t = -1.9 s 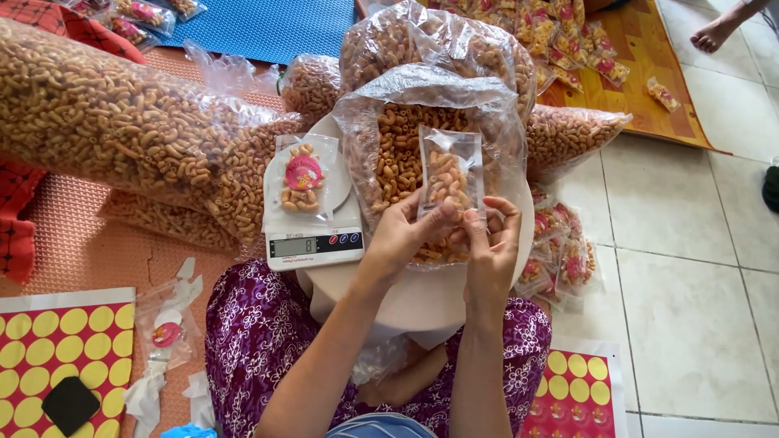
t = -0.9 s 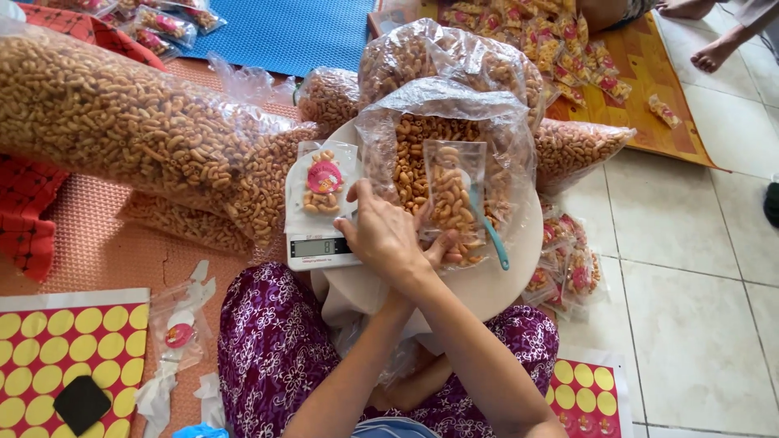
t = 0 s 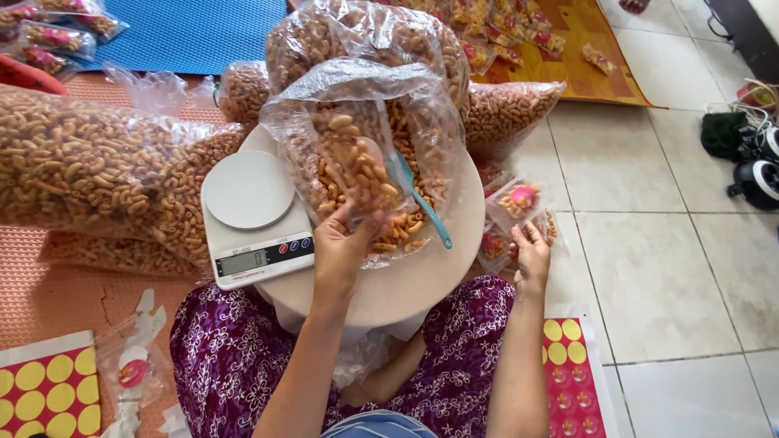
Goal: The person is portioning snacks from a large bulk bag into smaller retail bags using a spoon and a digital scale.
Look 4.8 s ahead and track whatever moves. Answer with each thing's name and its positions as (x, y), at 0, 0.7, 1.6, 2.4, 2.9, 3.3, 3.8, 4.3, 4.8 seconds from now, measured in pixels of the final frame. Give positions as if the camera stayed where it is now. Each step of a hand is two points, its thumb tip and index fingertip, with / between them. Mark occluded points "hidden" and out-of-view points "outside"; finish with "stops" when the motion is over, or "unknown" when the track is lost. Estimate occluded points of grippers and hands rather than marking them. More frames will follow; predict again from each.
small filled snack pouch with pink label: (517, 202) (498, 217) stops
small filled snack pouch with pink label: (357, 161) (381, 172) (381, 177) (395, 178) (389, 190) (389, 182) (389, 193) (390, 174) (389, 182)
left hand: (382, 211)/(371, 196) (392, 225)/(372, 194) (393, 220)/(359, 185) (405, 225)/(404, 231) (360, 194)/(377, 221) (388, 217)/(387, 231) (349, 206)/(374, 221) (376, 216)/(379, 224) (383, 224)/(386, 234)
right hand: (516, 228)/(526, 222) (405, 226)/(431, 190) (409, 223)/(422, 198) (406, 220)/(399, 224) (406, 222)/(402, 229) (407, 218)/(397, 226) (408, 233)/(401, 229) (416, 228)/(407, 226) (417, 232)/(412, 238)

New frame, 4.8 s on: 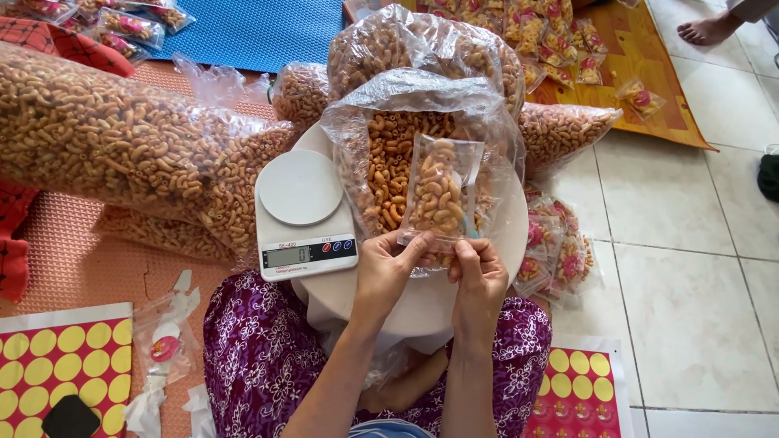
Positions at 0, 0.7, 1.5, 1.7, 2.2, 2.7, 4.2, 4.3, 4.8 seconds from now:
small filled snack pouch with pink label: (441, 191) (444, 183) (462, 182) (461, 191) (464, 199) (465, 191) (466, 173) (470, 173) (464, 178)
left hand: (431, 231)/(432, 242) (437, 232)/(438, 239) (457, 238)/(452, 246) (456, 242)/(451, 246) (454, 251)/(449, 254) (452, 262)/(447, 265) (449, 232)/(449, 239) stops
right hand: (463, 243)/(458, 249) (460, 239)/(458, 246) (459, 241)/(454, 244) (461, 243)/(459, 244) (462, 243)/(465, 255) (465, 239)/(460, 253) (449, 229)/(446, 234) (454, 226)/(452, 233) (446, 228)/(451, 235)

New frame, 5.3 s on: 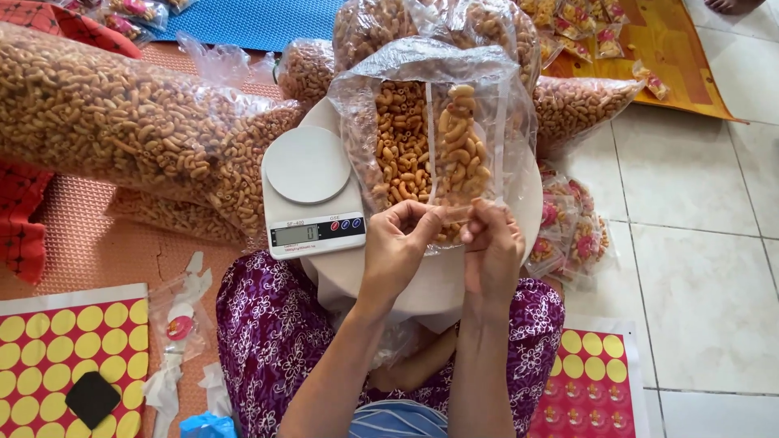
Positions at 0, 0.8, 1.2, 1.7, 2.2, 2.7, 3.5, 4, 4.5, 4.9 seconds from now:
small filled snack pouch with pink label: (465, 151) (462, 139) (458, 153) (463, 173) (390, 173) (310, 164) stops
left hand: (444, 214)/(446, 225) (422, 199)/(430, 203) (430, 202)/(437, 213) (432, 222)/(437, 243) (420, 222)/(419, 199) (308, 186)/(270, 159) (394, 343)/(409, 332) (410, 336)/(414, 343) (403, 330)/(404, 336) (401, 332)/(400, 337)
right hand: (482, 207)/(481, 208) (483, 202)/(484, 215) (436, 215)/(437, 220) (487, 219)/(485, 224) (434, 239)/(444, 236) (555, 236)/(564, 231) (606, 265)/(596, 259) (498, 255)/(501, 248) (401, 261)/(401, 251) (399, 261)/(399, 251)

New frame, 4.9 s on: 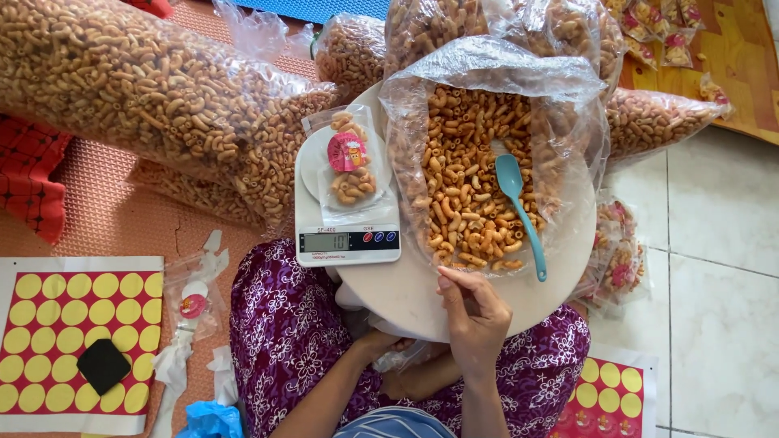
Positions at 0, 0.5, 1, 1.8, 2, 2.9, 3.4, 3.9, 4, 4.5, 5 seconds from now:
small filled snack pouch with pink label: (349, 159) (349, 159) (349, 159) (349, 159) (349, 159) (373, 151) (766, 245) (636, 235) (628, 221) stops
left hand: (414, 333)/(412, 339) (413, 332)/(410, 341) (412, 330)/(408, 342) (414, 333)/(406, 348) (411, 330)/(407, 345) (424, 316)/(424, 331) (425, 323)/(443, 334) (416, 333)/(408, 323) (425, 343)/(412, 320) (445, 359)/(429, 327) (407, 381)/(426, 357)
right hand: (440, 282)/(441, 270) (439, 282)/(441, 270) (439, 281)/(441, 267) (406, 274)/(404, 251) (407, 248)/(413, 216) (397, 189)/(424, 220) (768, 296)/(774, 308) (636, 266)/(624, 258) (637, 286)/(620, 275) (658, 313)/(653, 298) (652, 300)/(647, 284)

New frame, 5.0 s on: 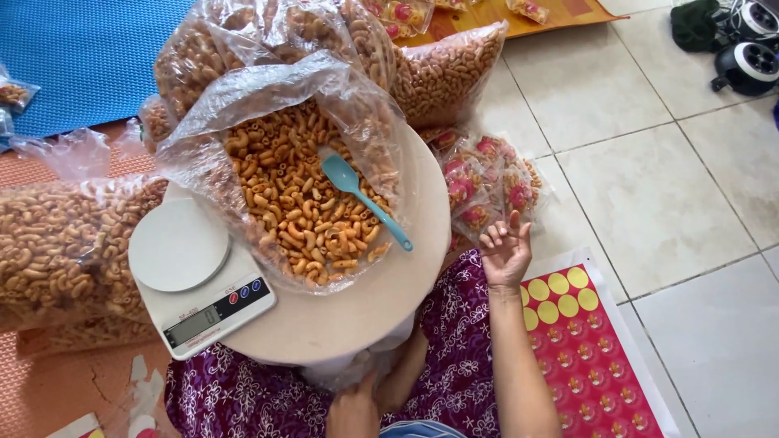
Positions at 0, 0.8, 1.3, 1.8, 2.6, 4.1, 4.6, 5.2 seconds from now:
empty clear pouch with round pink label: hidden (357, 277) (301, 226) (326, 233) (333, 227) (300, 289) (316, 289) (255, 294)
left hand: (363, 406)/(374, 373) (316, 288)/(305, 249) (359, 310)/(346, 291) (361, 323)/(345, 299) (359, 313)/(354, 299) (286, 307)/(269, 268) (299, 304)/(320, 276) (266, 291)/(312, 269)
right hand: (529, 223)/(517, 212) (401, 276)/(418, 220) (373, 292)/(384, 249) (370, 302)/(377, 273) (377, 286)/(385, 246) (334, 319)/(332, 308) (347, 314)/(351, 300) (299, 393)/(313, 347)

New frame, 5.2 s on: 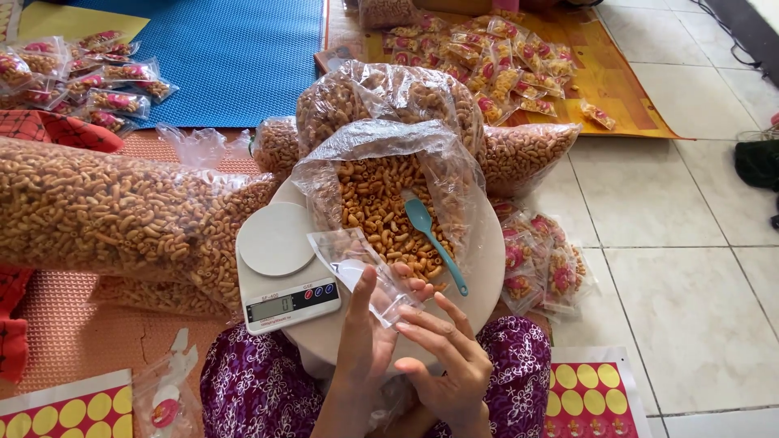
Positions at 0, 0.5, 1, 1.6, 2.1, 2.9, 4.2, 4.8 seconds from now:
empty clear pouch with round pink label: (362, 275) (371, 275) (372, 274) (395, 277) (399, 289) (421, 269) (399, 262) (340, 247)
left hand: (368, 275)/(401, 268) (390, 282)/(418, 271) (392, 280)/(416, 268) (386, 287)/(398, 248) (392, 268)/(362, 223) (395, 282)/(372, 232) (397, 280)/(368, 234) (354, 257)/(332, 220)
right hand: (389, 361)/(402, 328) (380, 374)/(391, 323) (379, 385)/(389, 318) (376, 388)/(385, 301) (398, 381)/(395, 304) (392, 371)/(424, 274) (390, 367)/(404, 292) (477, 292)/(481, 275)

